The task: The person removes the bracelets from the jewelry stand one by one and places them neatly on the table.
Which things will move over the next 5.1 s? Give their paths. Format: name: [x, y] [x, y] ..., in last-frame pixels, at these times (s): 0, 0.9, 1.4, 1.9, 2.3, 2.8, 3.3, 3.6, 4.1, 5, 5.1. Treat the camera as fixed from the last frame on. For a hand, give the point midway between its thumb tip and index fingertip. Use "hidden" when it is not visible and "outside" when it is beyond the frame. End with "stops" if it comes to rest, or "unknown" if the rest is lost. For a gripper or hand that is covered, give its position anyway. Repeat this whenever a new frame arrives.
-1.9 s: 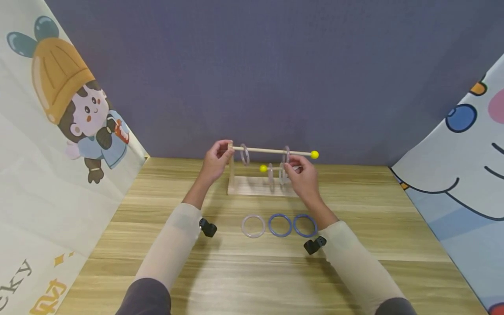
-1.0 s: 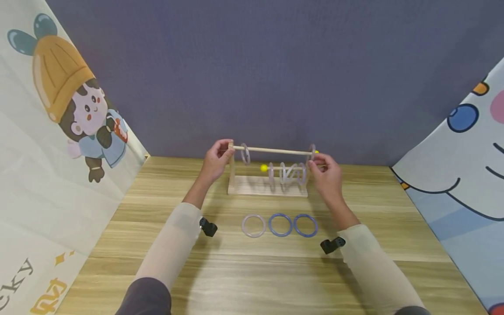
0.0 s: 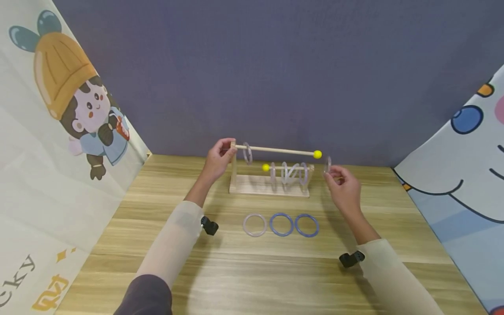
translucent brownish-mauve bracelet: [329, 166] [326, 207] [330, 219] [332, 222] stops
right hand: [331, 172] [329, 213] [334, 229] [330, 232] [330, 234] [327, 228] [304, 212] [291, 199] [281, 186] [257, 161] [255, 160]

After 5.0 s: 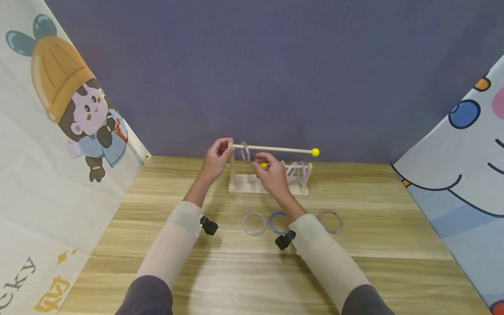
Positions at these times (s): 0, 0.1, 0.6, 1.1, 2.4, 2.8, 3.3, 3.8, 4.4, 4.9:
translucent grey-lilac bracelet: [245, 152] [245, 152] [245, 152] [248, 151] [280, 150] [290, 151] [303, 152] [314, 153] [327, 155] [335, 167]
right hand: [256, 160] [253, 159] [248, 157] [250, 156] [283, 156] [293, 156] [306, 157] [317, 157] [332, 160] [338, 172]

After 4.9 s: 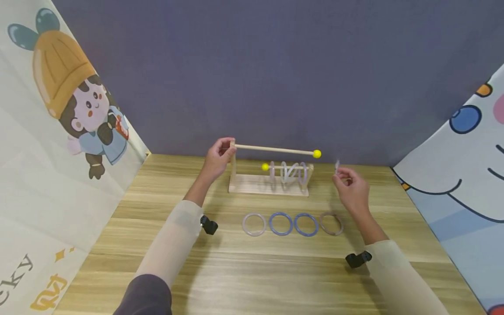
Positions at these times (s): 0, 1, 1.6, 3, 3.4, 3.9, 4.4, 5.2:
translucent grey-lilac bracelet: [336, 169] [342, 207] [352, 220] stops
left hand: [237, 143] [236, 143] [236, 143] [236, 144] [236, 152] [236, 159] stops
right hand: [339, 174] [345, 211] [351, 227] [342, 205] [316, 188] [286, 178] [277, 175] [270, 175]

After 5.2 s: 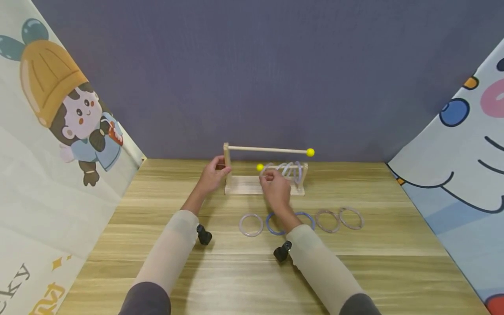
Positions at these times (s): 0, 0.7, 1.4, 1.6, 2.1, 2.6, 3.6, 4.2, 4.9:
pale pink bracelet: [267, 174] [266, 174] [265, 172] [263, 172] [254, 172] [249, 180] [249, 222] [251, 248] [253, 254]
right hand: [264, 175] [263, 173] [266, 174] [264, 173] [254, 175] [250, 184] [250, 227] [253, 261] [256, 270]

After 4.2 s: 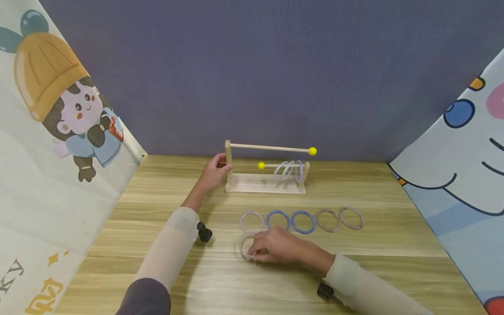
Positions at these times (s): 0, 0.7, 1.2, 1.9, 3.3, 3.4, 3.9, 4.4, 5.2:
milky white bracelet: [281, 172] [281, 172] [281, 172] [281, 172] [280, 172] [280, 172] [279, 172] [277, 172] [267, 171]
right hand: [253, 260] [256, 269] [257, 270] [259, 223] [278, 175] [277, 175] [275, 173] [277, 173] [268, 173]

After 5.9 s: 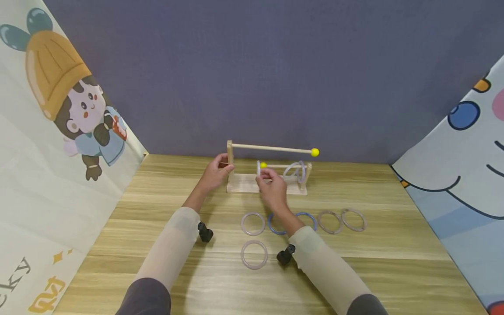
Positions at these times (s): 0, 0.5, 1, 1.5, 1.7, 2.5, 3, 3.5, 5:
milky white bracelet: [259, 171] [259, 176] [262, 185] [264, 205] [266, 214] [277, 241] [281, 249] [284, 253] [285, 252]
right hand: [260, 175] [259, 181] [263, 191] [265, 213] [268, 224] [280, 251] [286, 261] [289, 267] [288, 212]

